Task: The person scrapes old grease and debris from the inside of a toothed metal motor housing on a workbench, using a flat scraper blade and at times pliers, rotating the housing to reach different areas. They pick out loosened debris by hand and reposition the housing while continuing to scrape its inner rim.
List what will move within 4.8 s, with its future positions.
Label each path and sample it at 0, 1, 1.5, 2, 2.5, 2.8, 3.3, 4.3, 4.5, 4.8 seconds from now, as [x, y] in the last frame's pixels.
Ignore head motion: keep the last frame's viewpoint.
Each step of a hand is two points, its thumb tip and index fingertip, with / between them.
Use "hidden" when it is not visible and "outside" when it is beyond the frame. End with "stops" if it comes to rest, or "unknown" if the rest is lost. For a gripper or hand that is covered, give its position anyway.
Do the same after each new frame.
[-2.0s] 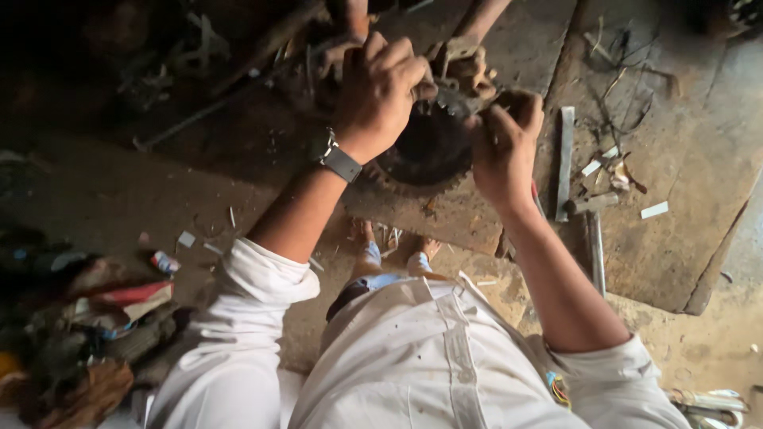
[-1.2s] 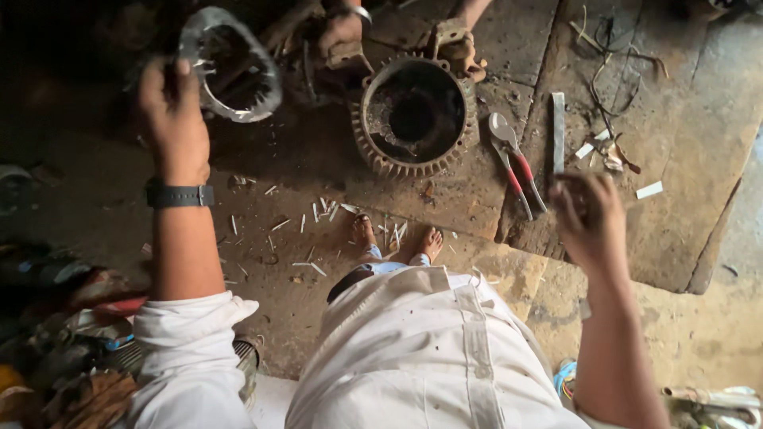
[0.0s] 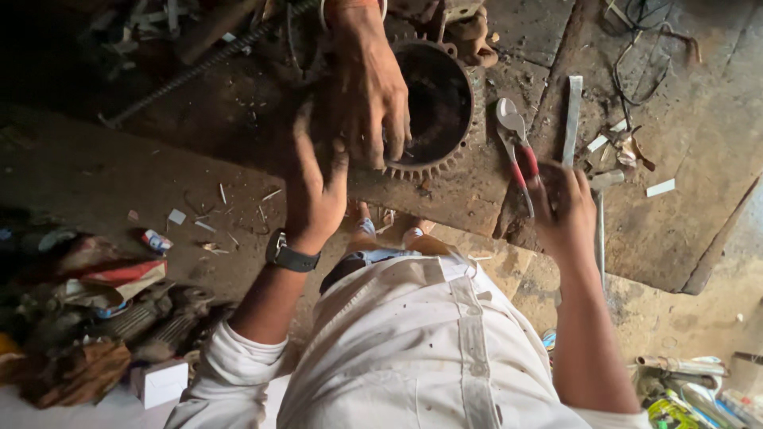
finned metal motor housing: [423, 107] [408, 121] [412, 124] stops
left hand: [342, 147]/[308, 109] [347, 141]/[339, 98] [380, 169]/[360, 140] [371, 116]/[363, 108] [373, 140]/[378, 130] [354, 136]/[365, 123] [387, 114]/[383, 119] [367, 140]/[369, 131] [373, 99]/[363, 94] [374, 140]/[368, 139]
right hand: [534, 180]/[543, 164] [485, 142]/[491, 113] [556, 223]/[542, 210] [550, 217]/[537, 207] [530, 213]/[524, 206] [533, 219]/[528, 214] [533, 219]/[528, 214] [549, 197]/[559, 189] [551, 175]/[572, 159] [558, 155]/[575, 158]

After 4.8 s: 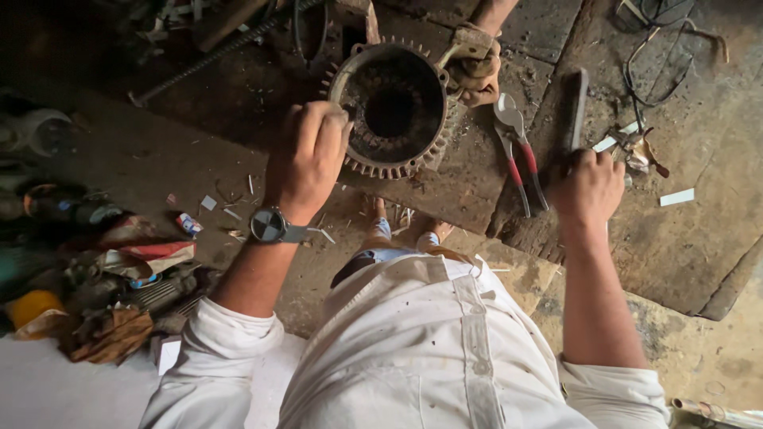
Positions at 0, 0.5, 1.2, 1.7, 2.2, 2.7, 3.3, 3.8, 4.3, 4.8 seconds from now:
flat steel scraper blade: [577, 122] [491, 138] [414, 119] [410, 112] [416, 115] [407, 117] [441, 103] [444, 110] [410, 128] [405, 124]
left hand: [349, 120]/[341, 117] [348, 108]/[334, 112] [338, 120]/[321, 127] [337, 121]/[320, 133] [337, 121]/[320, 135] [326, 106]/[312, 120] [335, 125]/[320, 137] [334, 125]/[321, 137] [335, 125]/[322, 136] [383, 157]/[381, 145]
right hand: [560, 155]/[578, 158] [516, 185]/[518, 159] [455, 128]/[450, 117] [462, 128]/[455, 116] [470, 125]/[462, 116] [446, 132]/[445, 122] [479, 127]/[474, 114] [480, 130]/[475, 117] [443, 139]/[439, 129] [441, 128]/[441, 122]

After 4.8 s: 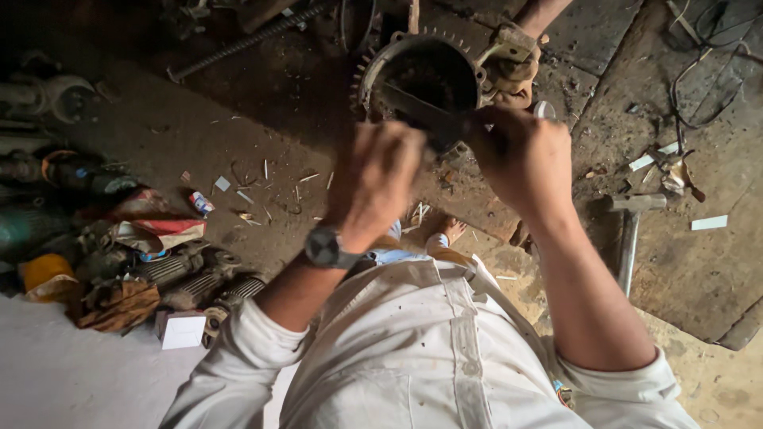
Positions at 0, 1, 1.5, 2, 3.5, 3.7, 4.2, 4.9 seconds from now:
flat steel scraper blade: [439, 118] [436, 120] [432, 106] [429, 102] [295, 224] [287, 216] [237, 184] [232, 156]
small metal-handled hammer: [629, 236] [637, 232] outside [737, 256] [521, 173] [419, 126] [398, 109] [411, 101]
left hand: [416, 148]/[416, 136] [511, 166]/[518, 143] [513, 155]/[522, 120] [512, 143]/[524, 110] [312, 200]/[306, 201] [300, 193]/[295, 194] [245, 157]/[245, 159] [245, 132]/[245, 135]
right hand: [476, 124]/[476, 118] [613, 232]/[649, 238] [730, 256]/[704, 234] [655, 245]/[618, 231] [549, 224]/[548, 175] [470, 187]/[450, 135] [442, 173]/[425, 127] [445, 176]/[434, 137]

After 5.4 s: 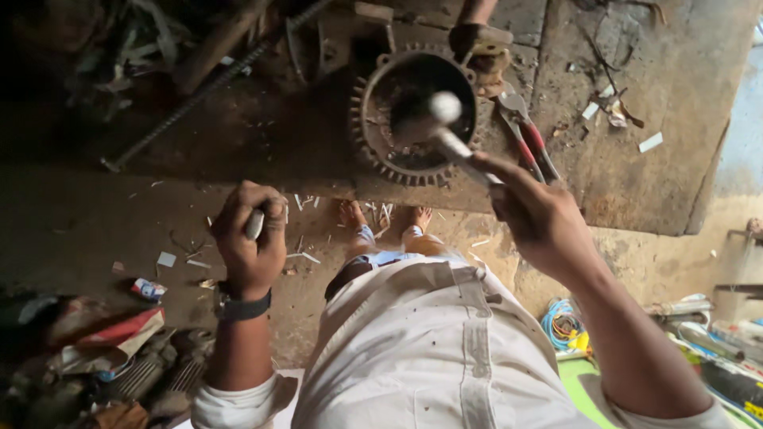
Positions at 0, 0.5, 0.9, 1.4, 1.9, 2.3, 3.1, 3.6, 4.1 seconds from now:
finned metal motor housing: [416, 113] [416, 113] [416, 113] [416, 113] [416, 113] [416, 113] [416, 113] [416, 113] [406, 134]
flat steel scraper blade: [254, 224] [445, 218] [587, 104] [558, 106] stops
small metal-handled hammer: [447, 139] [590, 168] [615, 174] [606, 164] [612, 176] stops
red-handled pliers: [525, 135] [525, 135] [525, 135] [525, 135] [524, 121] [542, 128] stops
left hand: [283, 198]/[280, 200] [537, 297]/[543, 283] [607, 177]/[600, 176] [553, 224]/[549, 210] [383, 221]/[373, 214] [321, 153]/[313, 147] [311, 54]/[287, 12] [332, 16]/outside [310, 86]/[330, 66]
right hand: [505, 198]/[491, 163] [596, 197]/[607, 175] [616, 193]/[632, 167] [596, 185]/[608, 160] [523, 162]/[527, 127] [547, 170]/[556, 136] [543, 218]/[553, 207] [547, 219]/[556, 204] [572, 228]/[581, 214]

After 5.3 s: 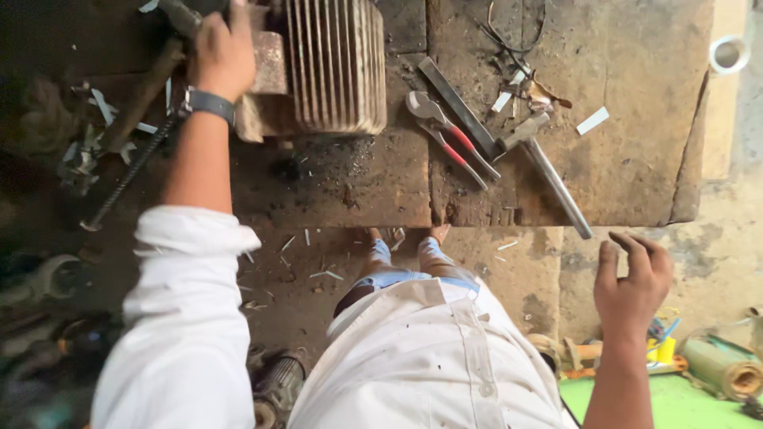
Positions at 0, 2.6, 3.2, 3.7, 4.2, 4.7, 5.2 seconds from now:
finned metal motor housing: [324, 66] [279, 112] [264, 176] [280, 144] [262, 135] stops
left hand: outside/[236, 5] [265, 48]/[259, 45] [310, 235]/[285, 184] [336, 162]/[303, 160] [313, 170]/[273, 149] [232, 207]/[213, 196] [226, 208]/[216, 200]
right hand: [605, 245]/[611, 240] [536, 308]/[546, 303] [513, 223]/[514, 208] [509, 192]/[507, 178] [525, 209]/[528, 197] [491, 206]/[498, 182] [454, 144]/[468, 122]

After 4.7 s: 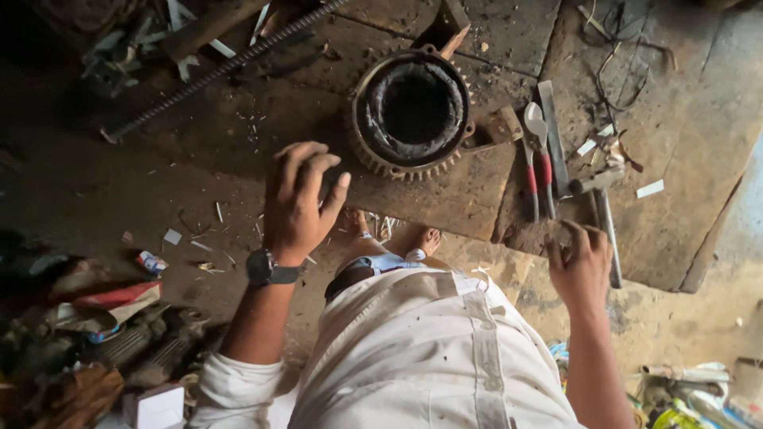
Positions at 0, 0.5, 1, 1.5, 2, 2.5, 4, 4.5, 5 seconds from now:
flat steel scraper blade: [553, 138] [552, 136] [554, 138] [495, 216] [487, 191] [469, 203] [440, 186] [437, 184] [563, 199]
left hand: [342, 176]/[330, 158] [333, 174]/[329, 163] [381, 167]/[376, 153] [401, 102]/[396, 71] [418, 60]/[408, 52] [419, 55]/[409, 48] [407, 45]/[409, 47] [404, 37]/[408, 38] [488, 125]/[450, 125]
right hand: [551, 241]/[565, 222] [548, 177]/[565, 161] [555, 156]/[561, 155] [518, 261]/[528, 228] [511, 224]/[509, 198] [486, 248]/[489, 209] [439, 212]/[458, 188] [424, 190]/[461, 166] [554, 223]/[575, 220]

